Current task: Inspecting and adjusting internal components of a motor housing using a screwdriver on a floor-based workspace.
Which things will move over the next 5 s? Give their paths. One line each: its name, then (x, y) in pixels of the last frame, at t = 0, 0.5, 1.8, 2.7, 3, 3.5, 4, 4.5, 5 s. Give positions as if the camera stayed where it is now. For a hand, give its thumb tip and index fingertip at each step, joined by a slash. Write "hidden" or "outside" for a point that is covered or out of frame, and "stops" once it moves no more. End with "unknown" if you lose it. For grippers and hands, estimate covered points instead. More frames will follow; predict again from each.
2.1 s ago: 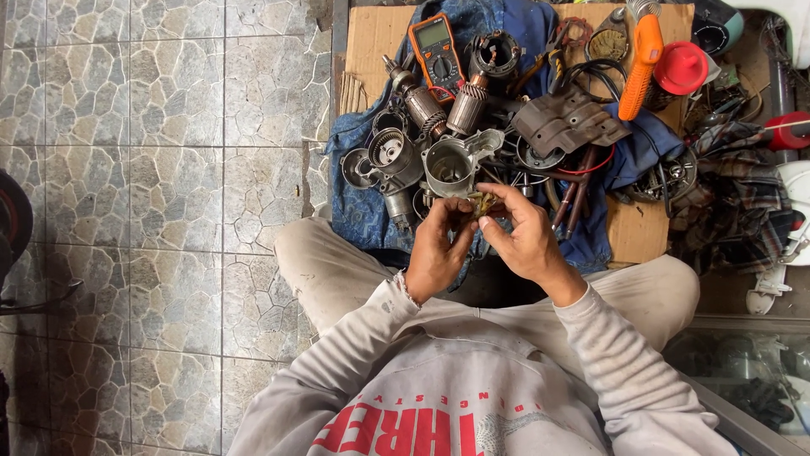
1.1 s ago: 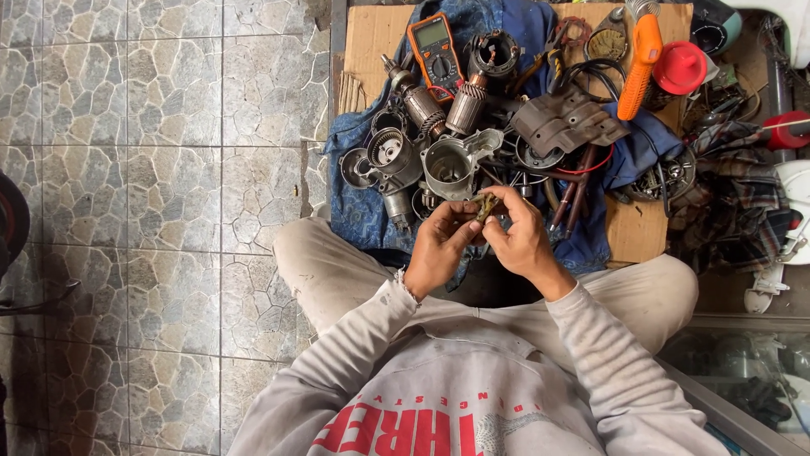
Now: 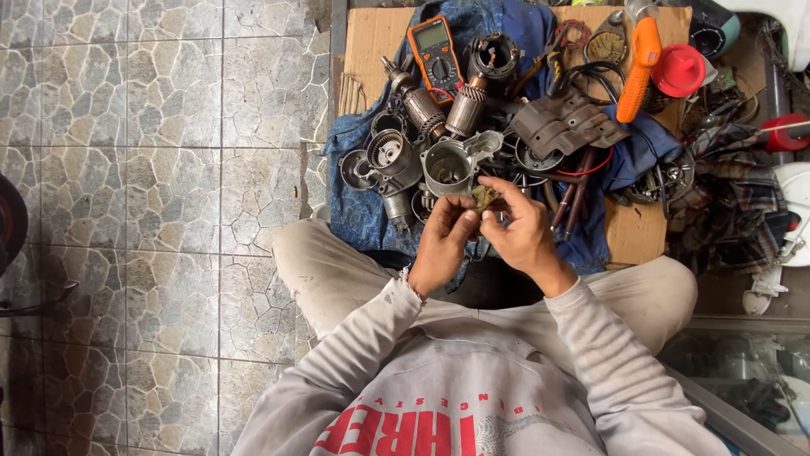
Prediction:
small yellowish plastic fork lever: (482, 198) (478, 199) (470, 203) (468, 212) (469, 215) (470, 209) (479, 205) (481, 205) (488, 206)
thin metal screwdriver shaft: hidden hidden (499, 217) (497, 217) (503, 221) (505, 219) (508, 195) (499, 187) (505, 180)
left hand: (473, 212)/(475, 203) (469, 211)/(469, 199) (468, 215)/(455, 205) (468, 225)/(463, 213) (469, 229)/(465, 215) (472, 222)/(464, 208) (462, 216)/(469, 202) (466, 218)/(470, 207) (486, 229)/(478, 206)
right hand: (488, 217)/(480, 181) (478, 215)/(476, 179) (522, 233)/(510, 218) (522, 226)/(513, 218) (522, 231)/(514, 223) (523, 227)/(512, 226) (491, 219)/(496, 183) (484, 220)/(487, 200) (490, 215)/(493, 187)

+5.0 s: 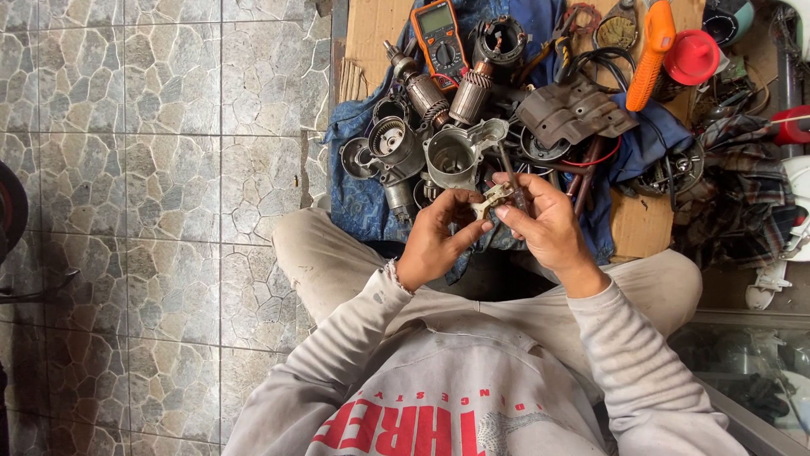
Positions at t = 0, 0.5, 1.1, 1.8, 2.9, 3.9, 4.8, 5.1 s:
small yellowish plastic fork lever: (492, 200) (498, 196) (495, 200) (495, 198) (497, 204) hidden (475, 214) (477, 223)
thin metal screwdriver shaft: (510, 174) (520, 173) (511, 176) (514, 176) (507, 183) (517, 210) (505, 179) (506, 177)
left hand: (490, 224)/(482, 200) (492, 224)/(483, 201) (492, 224)/(482, 202) (489, 220)/(479, 200) (491, 221)/(484, 204) (486, 218)/(475, 215) (471, 220)/(466, 217) (475, 229)/(469, 220)
right hand: (495, 210)/(498, 180) (495, 207)/(502, 178) (491, 210)/(497, 178) (493, 209)/(499, 181) (495, 217)/(497, 185) (527, 224)/(520, 211) (519, 200)/(515, 182) (516, 196)/(516, 183)

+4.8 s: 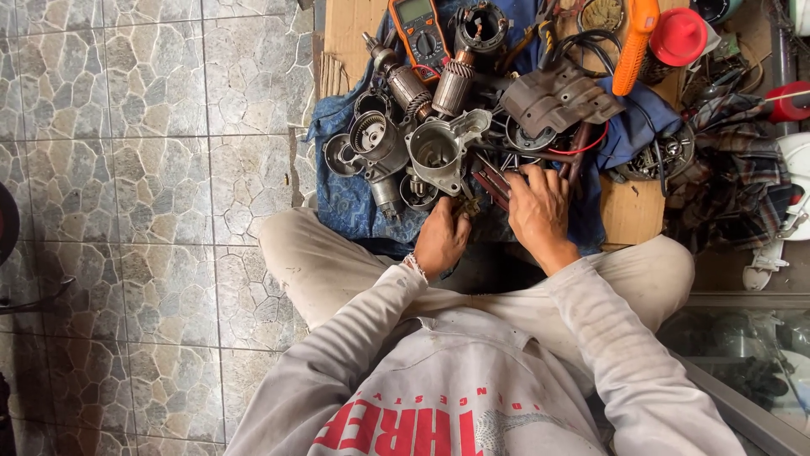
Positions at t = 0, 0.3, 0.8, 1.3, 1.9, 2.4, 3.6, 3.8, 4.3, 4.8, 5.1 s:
yellow and black handled pliers: (534, 34) (534, 34) (526, 33) (542, 1) (584, 141) (539, 202) (514, 203) (513, 198) (515, 188) (515, 179) (506, 178)
left hand: (463, 214)/(458, 211) (467, 223)/(461, 214) (465, 217)/(457, 211) (465, 217)/(456, 207) (471, 208)/(467, 196) (477, 202)/(463, 201) (468, 209)/(460, 207) (469, 208)/(461, 207) (463, 209)/(465, 204) stops
right hand: (511, 192)/(506, 174) (507, 188)/(507, 175) (528, 51)/(538, 24) (558, 10)/outside (576, 178)/(573, 143) (515, 203)/(523, 181) (490, 203)/(496, 203) (491, 202)/(496, 202) (491, 193)/(497, 198) stops

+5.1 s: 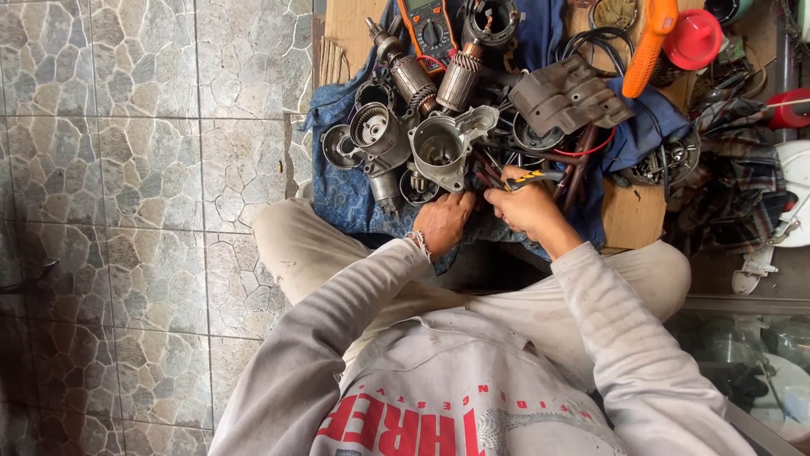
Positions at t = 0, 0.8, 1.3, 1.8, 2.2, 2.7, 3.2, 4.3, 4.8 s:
small yellowish plastic fork lever: hidden hidden hidden hidden hidden (413, 186) (440, 204) (503, 186) (502, 185)
yellow and black handled pliers: (516, 181) (533, 205) (529, 226) (531, 227) (547, 225) (521, 183) (533, 197) (529, 225) (528, 228)
gray aluminum motor housing: (445, 146) (445, 146) (445, 146) (445, 146) (445, 146) (445, 146) (485, 170) (503, 190) (505, 188)
left hand: (462, 209)/(466, 205) (480, 212)/(468, 204) (482, 217)/(475, 203) (482, 214)/(472, 205) (487, 216)/(476, 209) (417, 193)/(409, 187) (444, 211)/(442, 203) (504, 194)/(493, 184) (494, 196)/(492, 178)
right hand: (494, 196)/(499, 196) (505, 202)/(512, 205) (500, 217)/(505, 223) (500, 217)/(505, 222) (515, 208)/(521, 211) (484, 150)/(513, 145) (502, 180)/(529, 170) (514, 206)/(533, 199) (508, 207)/(526, 202)

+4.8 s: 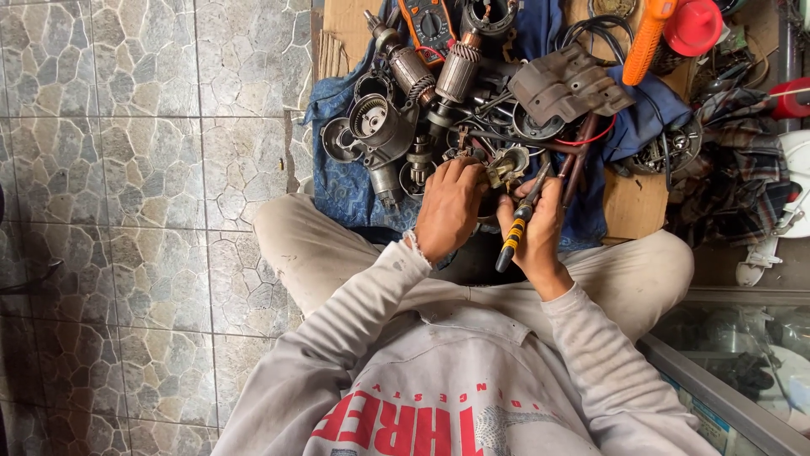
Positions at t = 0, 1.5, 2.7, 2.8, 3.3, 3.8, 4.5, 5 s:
yellow and black handled pliers: (521, 218) (541, 207) (598, 171) (600, 177) (589, 209) (543, 238) (559, 206) (530, 211)
gray aluminum motor housing: (499, 179) (486, 189) (518, 202) (518, 202) (518, 202) (507, 203) (498, 203) (485, 198)
left hand: (487, 187)/(485, 168) (477, 172)/(488, 159) (508, 175)/(508, 161) (513, 174)/(515, 165) (522, 171)/(526, 173) (511, 165)/(511, 164) (483, 178)/(493, 168) (470, 188)/(476, 172)
right hand: (501, 197)/(518, 192) (519, 188)/(543, 160) (554, 174)/(552, 167) (560, 173)/(558, 168) (563, 185)/(561, 182) (517, 207)/(521, 205) (512, 196)/(528, 182) (502, 198)/(519, 182)

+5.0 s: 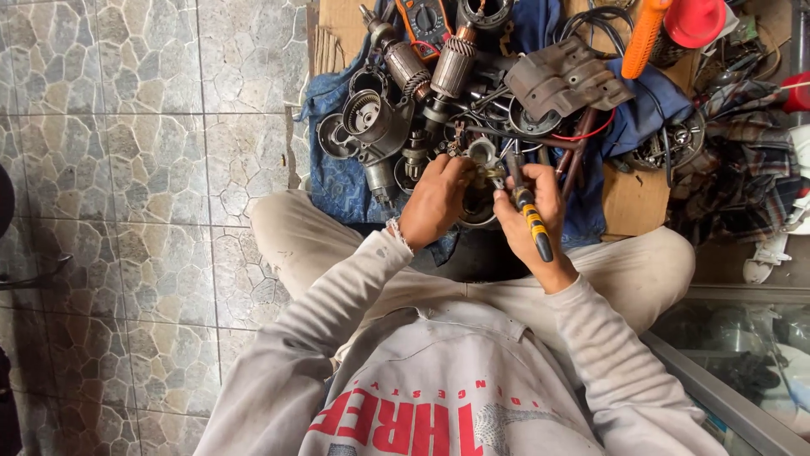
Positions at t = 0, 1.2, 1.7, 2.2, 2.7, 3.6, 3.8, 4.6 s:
small yellowish plastic fork lever: (482, 174) (472, 163) (481, 162) (459, 159) (452, 160) (443, 165) (427, 171) (442, 203)
yellow and black handled pliers: (526, 205) (547, 189) (557, 173) (530, 188) (529, 186) (537, 169) (531, 162) (530, 219)
gray aluminum motor housing: (481, 193) (476, 193) (476, 193) (463, 191) (464, 191) (485, 177) (481, 164) (481, 148)
left hand: (465, 182)/(471, 166) (465, 178)/(462, 157) (479, 177)/(472, 165) (447, 154)/(458, 166) (453, 166)/(459, 170) (428, 168)/(437, 156) (412, 171)/(422, 166) (432, 210)/(437, 195)
right hand: (498, 192)/(515, 176) (503, 181)/(512, 177) (503, 172)/(507, 145) (487, 182)/(503, 158) (485, 180)/(502, 156) (507, 165)/(517, 153) (505, 153)/(514, 143) (490, 213)/(492, 202)

